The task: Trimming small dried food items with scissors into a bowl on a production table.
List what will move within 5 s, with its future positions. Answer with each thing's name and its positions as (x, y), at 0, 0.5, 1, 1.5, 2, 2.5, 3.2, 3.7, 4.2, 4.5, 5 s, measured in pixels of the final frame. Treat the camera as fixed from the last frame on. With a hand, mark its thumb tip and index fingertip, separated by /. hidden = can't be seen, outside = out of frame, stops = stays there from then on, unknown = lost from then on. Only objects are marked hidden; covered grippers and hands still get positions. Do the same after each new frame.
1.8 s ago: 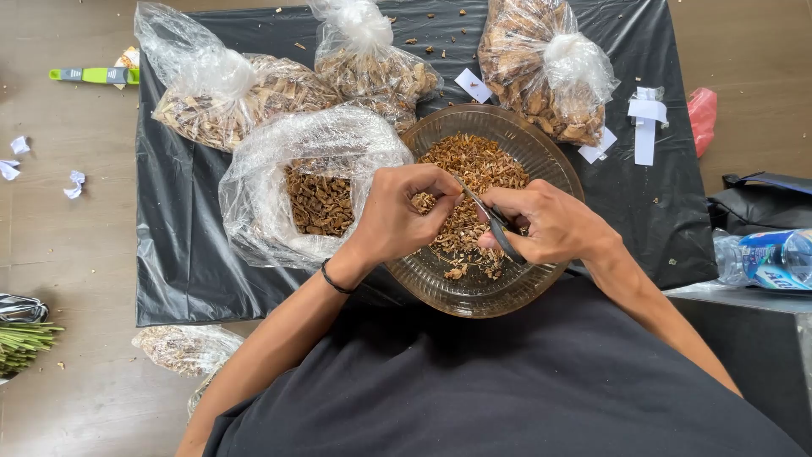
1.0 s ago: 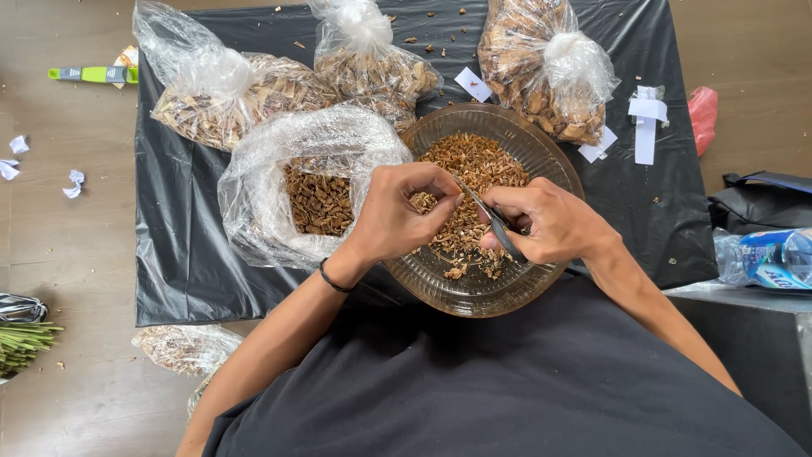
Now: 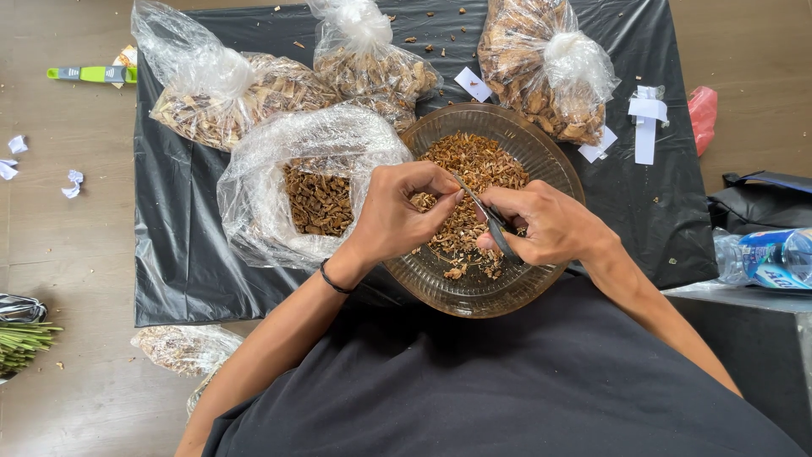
black-handled scissors: (492, 222) (493, 223) (494, 218) (493, 221) (492, 222) (492, 222) (499, 218) (510, 201) stops
left hand: (454, 193)/(461, 196) (454, 198)/(462, 201) (454, 194)/(459, 192) (455, 191)/(464, 191) (457, 193)/(466, 195) (455, 195)/(464, 195) (461, 202)/(467, 203) (465, 238)/(484, 222) (298, 192)/(318, 202) (325, 181)/(337, 166) (331, 179)/(329, 180)
right hand: (481, 237)/(484, 224) (482, 239)/(484, 226) (483, 237)/(485, 223) (478, 242)/(483, 226) (479, 243)/(485, 227) (483, 244)/(484, 226) (481, 231)/(485, 221) (487, 214)/(496, 190) (520, 211)/(500, 197) (505, 214)/(499, 198) (504, 215)/(501, 199)

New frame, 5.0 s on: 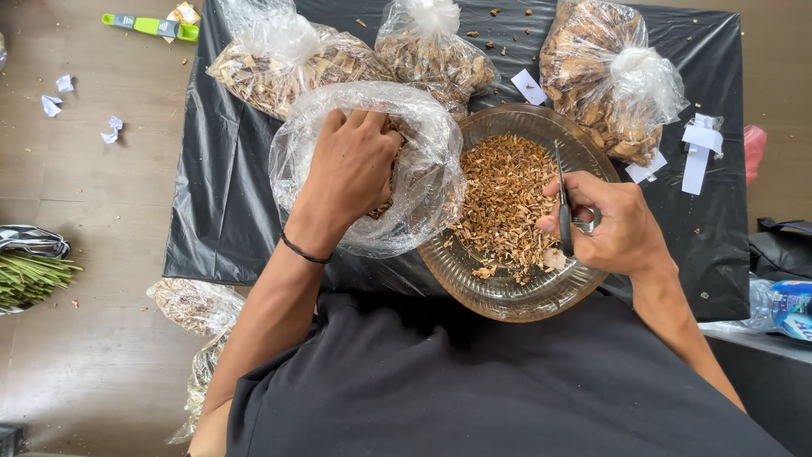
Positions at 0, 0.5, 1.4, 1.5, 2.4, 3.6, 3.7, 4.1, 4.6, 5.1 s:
black-handled scissors: (563, 207) (562, 209) (538, 233) (537, 231) (536, 234) stops
small brown dried piece: hidden (392, 145) (518, 191) (516, 191) (511, 197) (506, 196) (507, 196) (510, 196) (508, 200) (507, 204)
left hand: (379, 159)/(377, 159) (386, 150)/(394, 154) (514, 196)/(515, 198) (513, 196)/(513, 200) (503, 198)/(513, 196) (503, 199)/(496, 204) (504, 198)/(497, 206) (506, 199)/(507, 203) (502, 203)/(508, 204) (498, 206)/(509, 212)
right hand: (549, 220)/(550, 203) (543, 224)/(548, 202) (519, 250)/(528, 239) (517, 249)/(529, 240) (519, 250)/(525, 239) (524, 252)/(531, 243) (523, 250)/(529, 241) (523, 249)/(524, 236) stops

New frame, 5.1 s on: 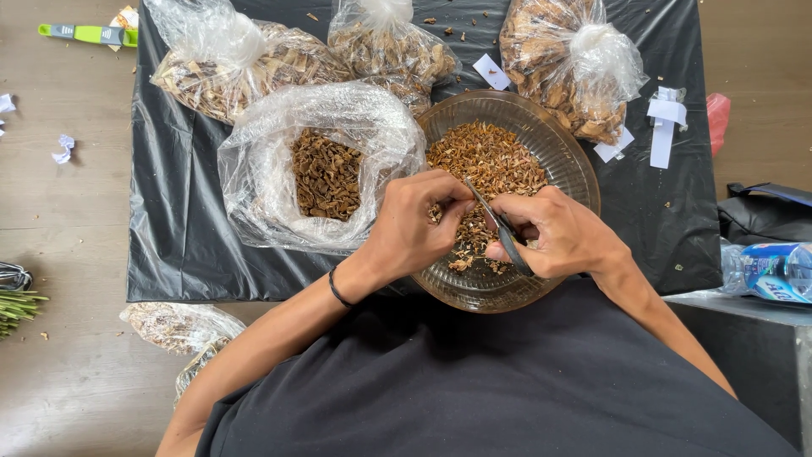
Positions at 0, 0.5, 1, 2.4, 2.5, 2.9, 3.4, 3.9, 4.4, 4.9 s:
black-handled scissors: (501, 227) (511, 216) (548, 183) (541, 188) stops
left hand: (464, 201)/(476, 206) (466, 203)/(479, 194) (355, 173)/(358, 175) (315, 168)/(320, 186) (303, 159)/(312, 174) (302, 164)/(305, 194) (322, 179)/(323, 199) (326, 182)/(324, 192) (326, 175)/(327, 180) (326, 175)/(332, 186)
right hand: (492, 245)/(493, 232) (493, 232)/(495, 220) (523, 191)/(535, 181) (525, 198)/(526, 183) (525, 199)/(526, 184) (517, 201)/(526, 185) stops

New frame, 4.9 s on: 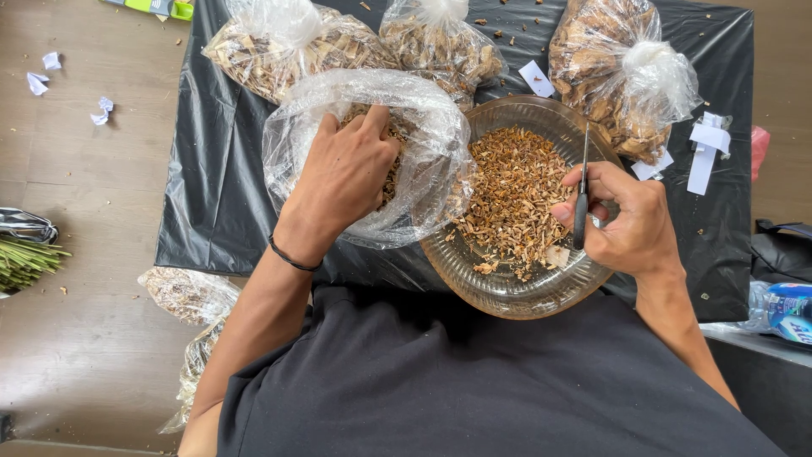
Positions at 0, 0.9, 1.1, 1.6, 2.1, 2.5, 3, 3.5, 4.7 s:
black-handled scissors: (582, 198) (582, 198) (582, 198) (582, 199) (582, 199) (581, 199) (582, 199) (581, 200) (547, 235)
small brown dried piece: hidden hidden hidden (402, 139) (402, 147) (400, 152) (403, 151) (403, 146) (527, 183)
left hand: (368, 160)/(372, 171) (383, 164)/(388, 166) (389, 156)/(394, 156) (391, 143)/(403, 145) (389, 148)/(403, 155) (387, 153)/(397, 159) (404, 159)/(399, 160) (411, 149)/(397, 150) (524, 172)/(516, 181)
right hand: (557, 208)/(568, 192) (556, 208)/(568, 192) (553, 208)/(568, 192) (553, 209)/(568, 191) (553, 207)/(568, 192) (552, 210)/(568, 192) (551, 208)/(567, 193) (553, 209)/(566, 194) (531, 254)/(533, 239)

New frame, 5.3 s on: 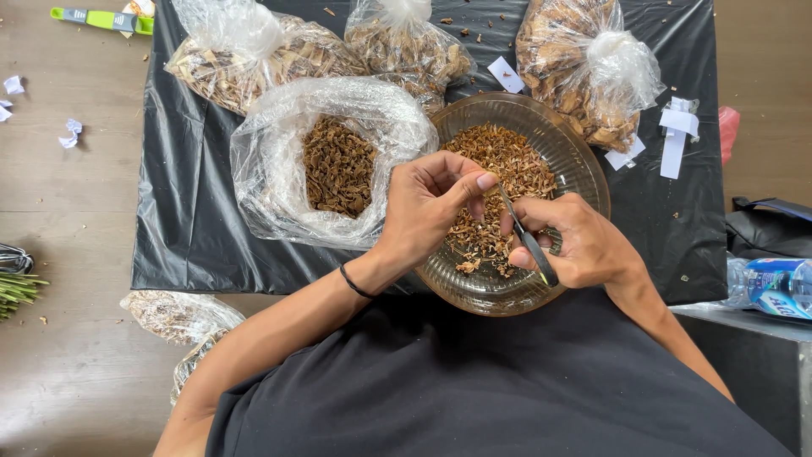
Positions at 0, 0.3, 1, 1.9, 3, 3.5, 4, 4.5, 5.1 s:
left hand: (494, 173)/(488, 180) (494, 178)/(488, 178) (488, 193)/(494, 201) (484, 198)/(496, 201) (489, 203)/(493, 202) (490, 207)/(495, 208) stops

